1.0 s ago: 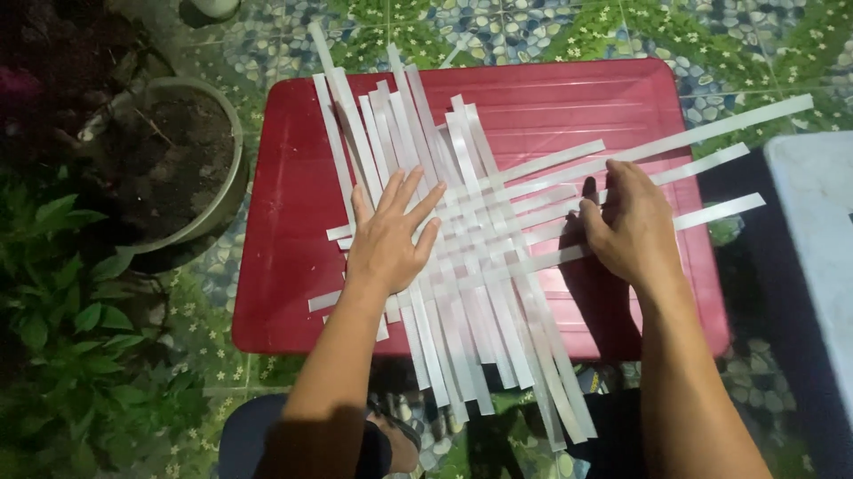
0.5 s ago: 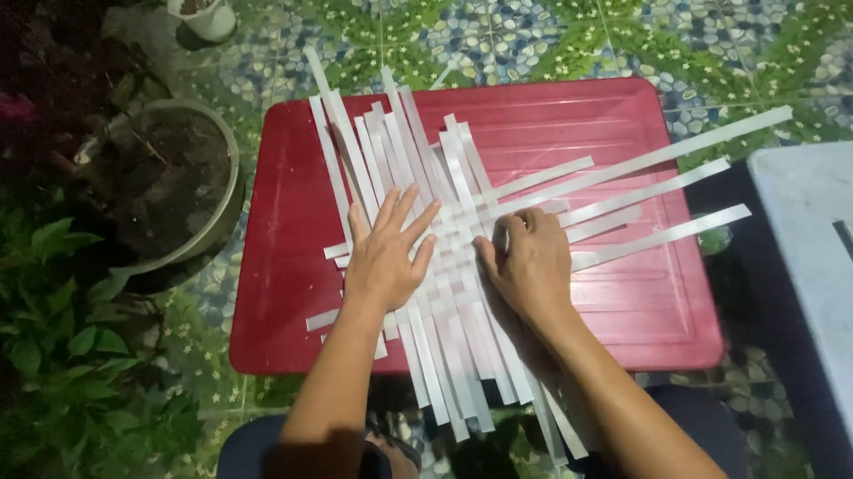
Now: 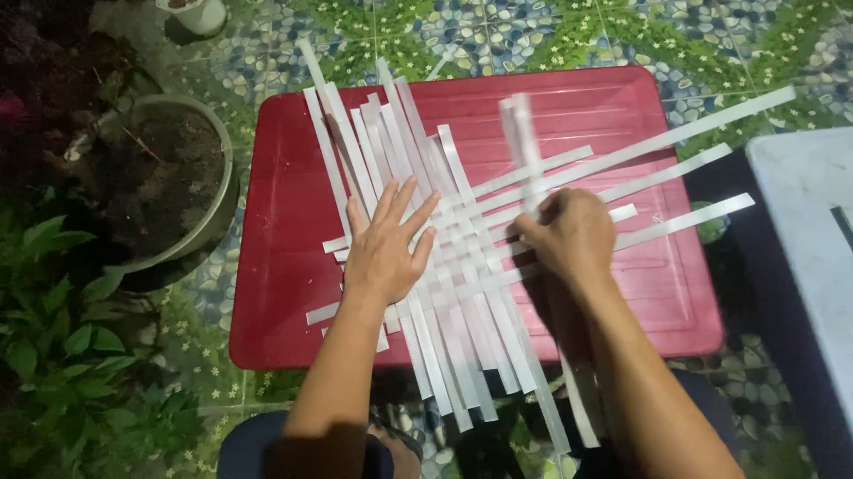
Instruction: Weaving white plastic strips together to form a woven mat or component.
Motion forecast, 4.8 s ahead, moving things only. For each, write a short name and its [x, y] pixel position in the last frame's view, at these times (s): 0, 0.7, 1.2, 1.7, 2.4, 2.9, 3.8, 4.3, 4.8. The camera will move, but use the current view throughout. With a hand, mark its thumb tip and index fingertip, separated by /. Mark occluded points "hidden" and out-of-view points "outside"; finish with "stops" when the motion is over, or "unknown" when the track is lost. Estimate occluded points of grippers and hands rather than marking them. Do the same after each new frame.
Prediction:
white plastic strip: [546, 269] [582, 261] [593, 259] [592, 258] [580, 259] [552, 270] [508, 285] stops
white plastic strip: [549, 242] [588, 237] [596, 235] stops
right hand: [518, 224]/[541, 223] [571, 210]/[586, 217] [582, 211]/[592, 207] [584, 208]/[591, 199] [567, 209]/[573, 201] [540, 226]/[551, 229] [497, 241]/[494, 242] [509, 270]/[493, 243] [508, 260]/[495, 221]

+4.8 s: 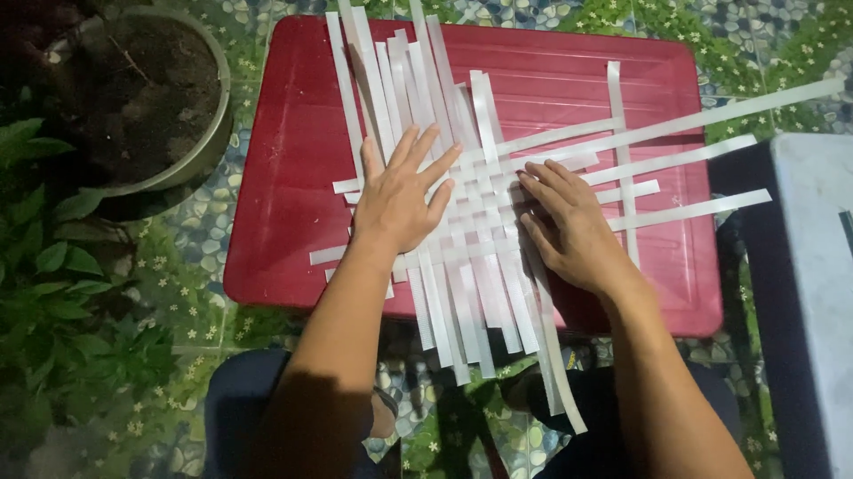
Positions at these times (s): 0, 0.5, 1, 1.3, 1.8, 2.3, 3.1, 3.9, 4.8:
left hand: [451, 182]/[461, 149] [450, 181]/[460, 148] [447, 182]/[460, 151] [438, 178]/[449, 151] [434, 178]/[446, 151] [425, 175]/[442, 162] [423, 177]/[442, 160] [434, 179]/[446, 159] [546, 296]/[514, 219]
right hand: [526, 221]/[518, 180] [515, 213]/[499, 182] [513, 212]/[496, 183] [501, 179]/[494, 144] [499, 174]/[496, 137] [500, 174]/[495, 142] [499, 175]/[493, 143] [528, 231]/[520, 164] [508, 246]/[516, 179]

